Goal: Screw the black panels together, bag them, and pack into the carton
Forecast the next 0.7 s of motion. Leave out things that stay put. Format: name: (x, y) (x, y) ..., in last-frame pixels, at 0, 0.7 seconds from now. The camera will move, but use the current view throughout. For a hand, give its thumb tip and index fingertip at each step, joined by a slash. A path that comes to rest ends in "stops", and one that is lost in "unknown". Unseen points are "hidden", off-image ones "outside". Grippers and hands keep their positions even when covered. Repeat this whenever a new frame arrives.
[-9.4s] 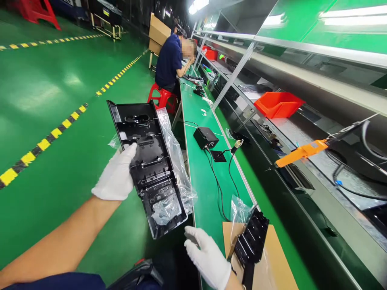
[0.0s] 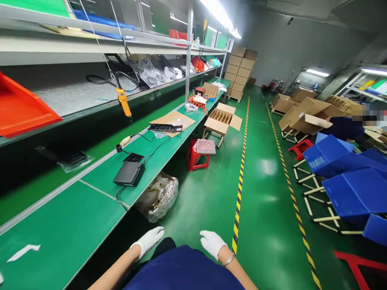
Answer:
left hand: (167, 230)/(166, 231) (192, 155)/(191, 157)
right hand: (204, 239)/(200, 234) (216, 156)/(214, 157)

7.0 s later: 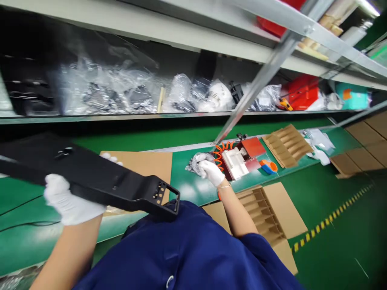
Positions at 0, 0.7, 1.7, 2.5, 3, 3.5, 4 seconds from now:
long black panel: hidden (100, 182) (114, 179) (133, 175) (135, 175) (184, 156) (250, 191)
small black insert: hidden hidden (156, 153) (94, 140) (104, 139) (175, 135) hidden
right hand: (198, 167)/(202, 170) (192, 166)/(190, 167) (151, 150)/(158, 147) (79, 133)/(86, 116) (124, 128)/(128, 116) (213, 188)/(212, 184) (269, 214)/(266, 212)

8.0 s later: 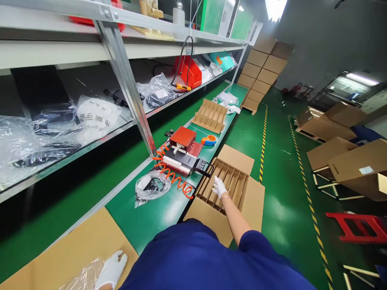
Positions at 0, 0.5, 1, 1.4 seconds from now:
long black panel: (195, 164) (199, 166) (198, 170) (142, 191)
right hand: (214, 177)/(215, 178) (218, 172)/(219, 173) (225, 161)/(229, 159) (155, 139)/(151, 133)

